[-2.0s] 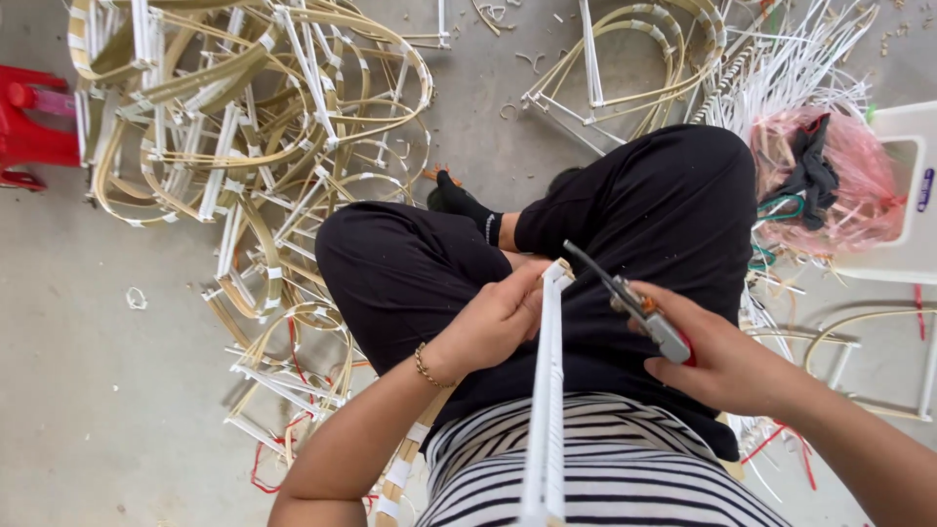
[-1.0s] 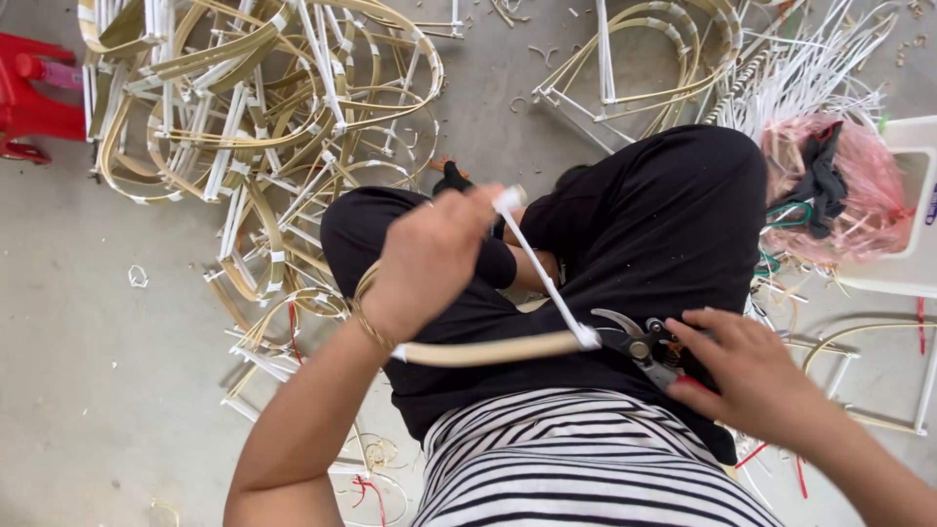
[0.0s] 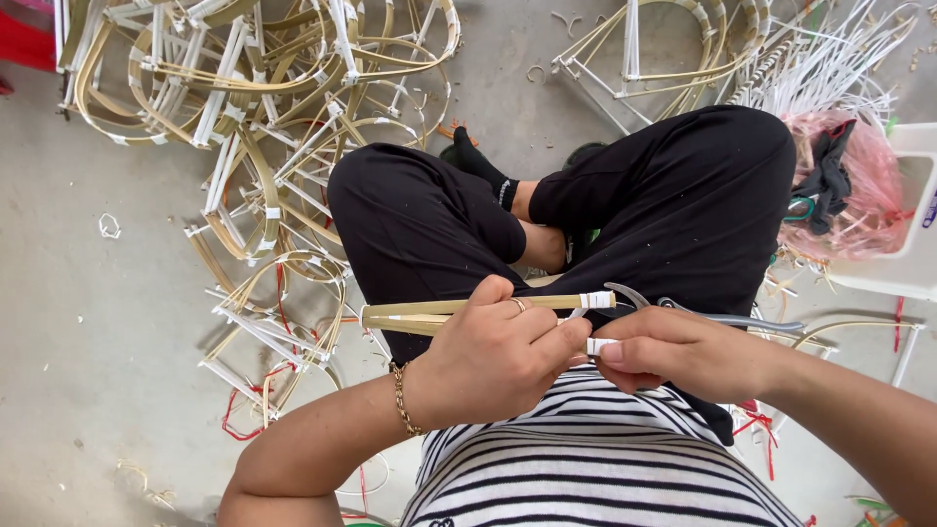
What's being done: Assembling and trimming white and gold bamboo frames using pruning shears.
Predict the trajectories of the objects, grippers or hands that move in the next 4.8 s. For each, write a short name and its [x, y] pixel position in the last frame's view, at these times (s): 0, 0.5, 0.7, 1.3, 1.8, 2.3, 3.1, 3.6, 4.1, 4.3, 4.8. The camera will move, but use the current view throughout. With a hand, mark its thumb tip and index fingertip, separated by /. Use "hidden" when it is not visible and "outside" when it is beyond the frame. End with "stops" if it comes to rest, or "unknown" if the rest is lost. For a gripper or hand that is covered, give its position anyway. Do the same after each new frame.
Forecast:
red-handled pruning shears: [666, 313] [646, 325] [679, 338] [700, 321] [706, 315] [685, 299] [664, 307] [644, 182] [629, 169] [718, 229] [680, 272]
white and gold bamboo frame: [490, 319] [493, 294] [488, 281] [484, 358] [545, 376] [577, 377] [534, 362] [483, 283] [508, 413] [497, 393] [519, 393]
left hand: [578, 356]/[582, 334] [574, 291]/[604, 254] [543, 217]/[590, 175] [594, 264]/[617, 235] [647, 279]/[666, 273] [642, 266]/[659, 260] [625, 279]/[640, 275] [429, 231]/[419, 167] [577, 327]/[589, 294] [566, 273]/[586, 276] [571, 257]/[560, 270]
right hand: [602, 350]/[647, 383] [646, 329]/[629, 331] [695, 384]/[714, 311] [709, 399]/[680, 336] [708, 394]/[705, 281] [701, 371]/[672, 305] [674, 358]/[670, 335] [599, 261]/[602, 214] [594, 259]/[589, 187] [680, 316]/[681, 247] [677, 341]/[675, 284]

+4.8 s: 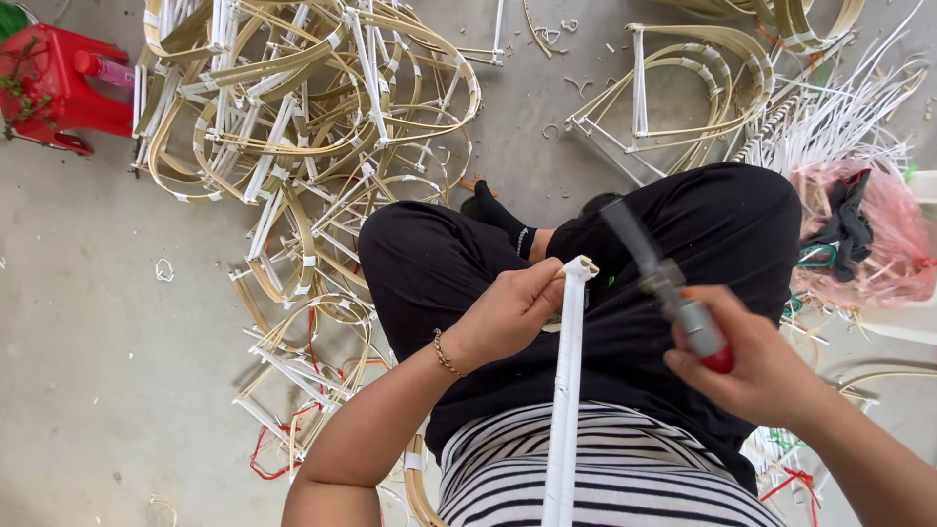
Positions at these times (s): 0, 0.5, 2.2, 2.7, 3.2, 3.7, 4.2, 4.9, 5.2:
red-handled pruning shears: [674, 297] [659, 317] [788, 296] [725, 306] hidden hidden hidden hidden hidden
white and gold bamboo frame: [520, 410] [524, 415] hidden hidden [344, 256] [514, 175] [571, 186] [587, 233] [514, 149]
dark gray work glove with red trim: [845, 224] [845, 224] [845, 224] [845, 224] [834, 198] [829, 172] [523, 257] [540, 216] [545, 250]
right hand: [673, 364]/[669, 309] [658, 385]/[645, 322] [755, 344]/[794, 309] [712, 319]/[725, 305] [816, 222]/[848, 205] [841, 186]/[861, 175] [512, 259]/[521, 197] [526, 221]/[534, 206] [552, 258]/[533, 245]

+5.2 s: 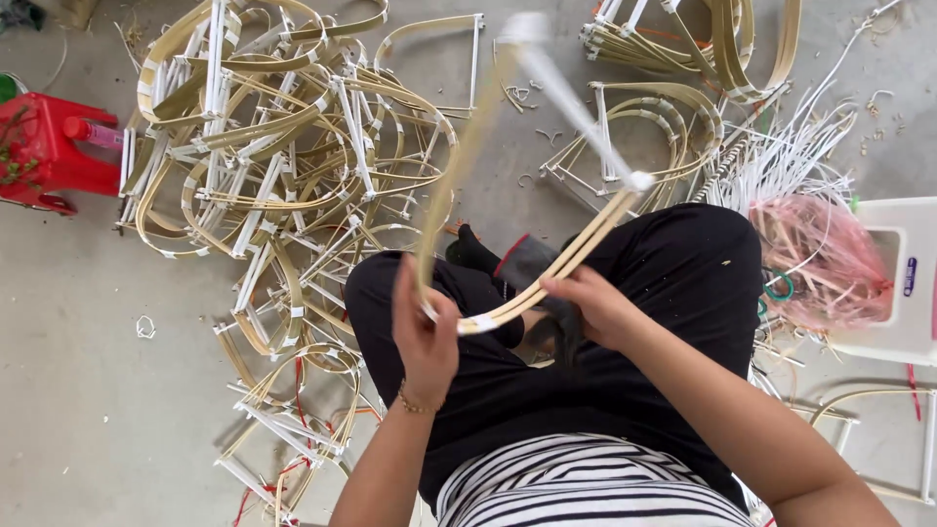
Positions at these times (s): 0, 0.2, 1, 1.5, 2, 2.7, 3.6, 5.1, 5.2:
white and gold bamboo frame: [512, 198] [617, 310] [580, 264] [521, 266] [361, 156] [233, 70] stops
white and gold bamboo frame: [662, 132] [662, 132] [662, 132] [662, 132] [662, 132] [666, 136] [627, 131] [564, 238] [559, 235]
dark gray work glove with red trim: [542, 285] [545, 280] [530, 287] [567, 273] [733, 230] hidden hidden [814, 275] [814, 275]
left hand: [433, 287]/[402, 248] [482, 309]/[506, 280] [522, 332]/[536, 300] [498, 325]/[522, 315] [345, 248]/[340, 228] [442, 311]/[405, 279] [456, 303]/[421, 275] [516, 260]/[526, 258] [500, 272]/[512, 270]
right hand: [548, 292]/[530, 281] [545, 276]/[531, 283] [539, 268]/[555, 203] [548, 267]/[538, 256] [741, 203]/[735, 194] [628, 191]/[641, 180] [618, 137]/[625, 131] [589, 304]/[573, 273] [647, 249]/[685, 193]

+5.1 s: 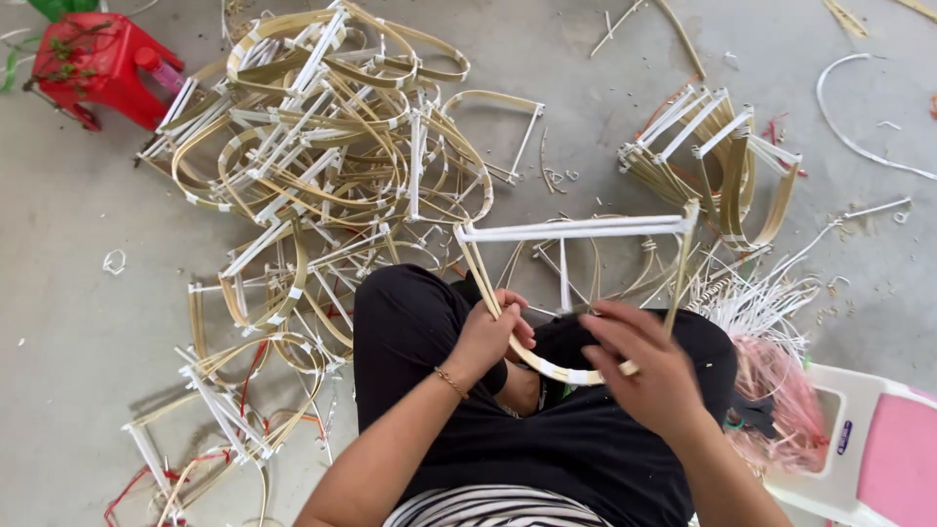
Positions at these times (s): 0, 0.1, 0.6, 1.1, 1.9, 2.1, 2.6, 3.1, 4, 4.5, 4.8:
red-handled pruning shears: hidden hidden hidden hidden hidden hidden hidden hidden [629, 496] [668, 472] [669, 468]
white and gold bamboo frame: [574, 293] [561, 292] [554, 349] [572, 363] [540, 397] [536, 399] [545, 412] [538, 425] [389, 322] [436, 399] [455, 458]
left hand: [517, 302]/[526, 304] [499, 309]/[509, 311] [495, 307]/[464, 260] [482, 292]/[477, 264] [579, 338]/[599, 317] [620, 406]/[649, 382] [634, 468]/[643, 437] [601, 481]/[620, 453] [484, 293]/[491, 295] [561, 366]/[570, 360] [567, 383]/[583, 373]
right hand: [591, 352]/[590, 318] [652, 319]/[696, 280] [641, 338]/[645, 304] [641, 397]/[659, 352] [718, 382]/[701, 377] [633, 386]/[621, 413] [646, 471]/[659, 520] [617, 500]/[594, 526] [648, 510]/[647, 499] [704, 499]/[710, 467] [669, 521]/[700, 454]

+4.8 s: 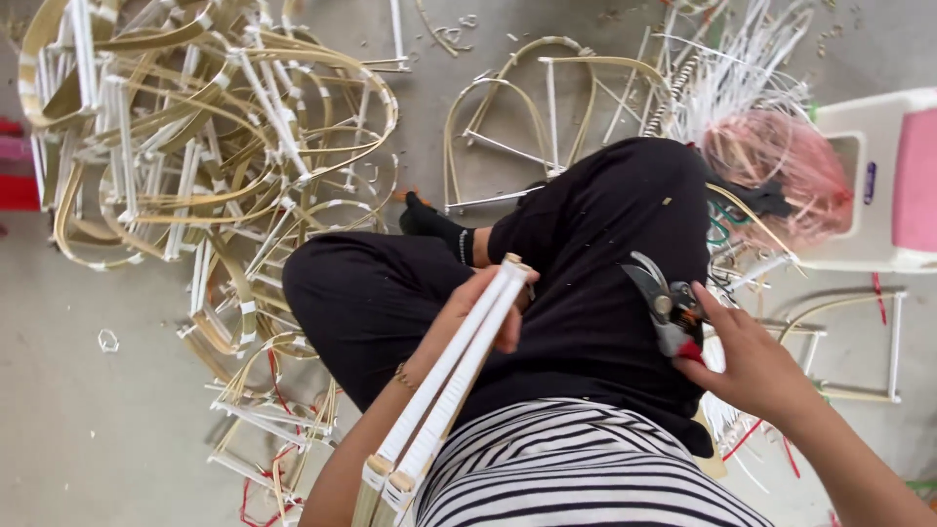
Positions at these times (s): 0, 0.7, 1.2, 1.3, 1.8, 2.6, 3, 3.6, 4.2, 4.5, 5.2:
red-handled pruning shears: [669, 312] [627, 338] [605, 314] [607, 293] [543, 242] [589, 287] [562, 327] [588, 324] [602, 317] [599, 299] [744, 149]
white and gold bamboo frame: [432, 403] [513, 421] [485, 416] [461, 401] [411, 359] [431, 426] [463, 423] [478, 427] [509, 418] [476, 405] [347, 387]
left hand: [507, 291]/[526, 268] [559, 307]/[577, 305] [552, 294]/[570, 293] [544, 295]/[562, 288] [317, 342]/[306, 288] [477, 289]/[484, 309] [486, 302]/[484, 313] [509, 301]/[497, 331] [541, 297]/[542, 314] [540, 298]/[540, 321] [377, 305]/[385, 285]
right hand: [680, 364]/[700, 285] [642, 411]/[611, 310] [618, 355]/[600, 307] [618, 332]/[609, 301] [524, 306]/[514, 272] [598, 349]/[583, 299] [589, 373]/[570, 327] [614, 393]/[570, 299] [617, 367]/[602, 308] [617, 328]/[610, 301] [692, 193]/[696, 170]

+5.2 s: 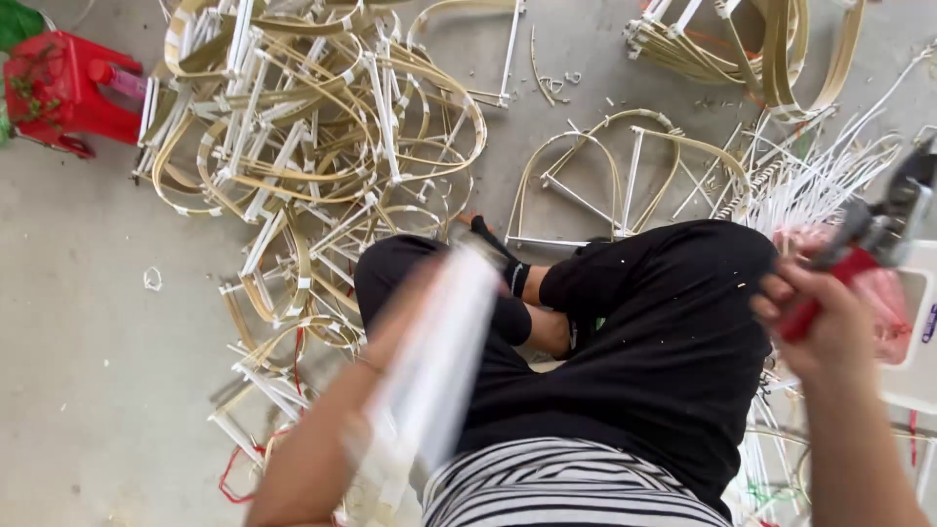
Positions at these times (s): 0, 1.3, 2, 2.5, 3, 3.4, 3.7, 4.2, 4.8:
red-handled pruning shears: [864, 242] hidden [824, 313] hidden hidden hidden hidden hidden hidden
white and gold bamboo frame: [425, 373] [293, 48] stops
white and gold bamboo frame: [567, 190] [578, 155] [588, 108] [640, 396] [680, 453] [696, 425] [665, 358] [610, 314] [632, 313]
left hand: [469, 301]/[475, 283] [561, 210]/[559, 206] [528, 99]/[527, 84] [537, 247]/[548, 204] [633, 375]/[637, 340] [576, 308]/[581, 269] [523, 274]/[531, 253] [521, 247]/[520, 223] [529, 265]/[541, 247]

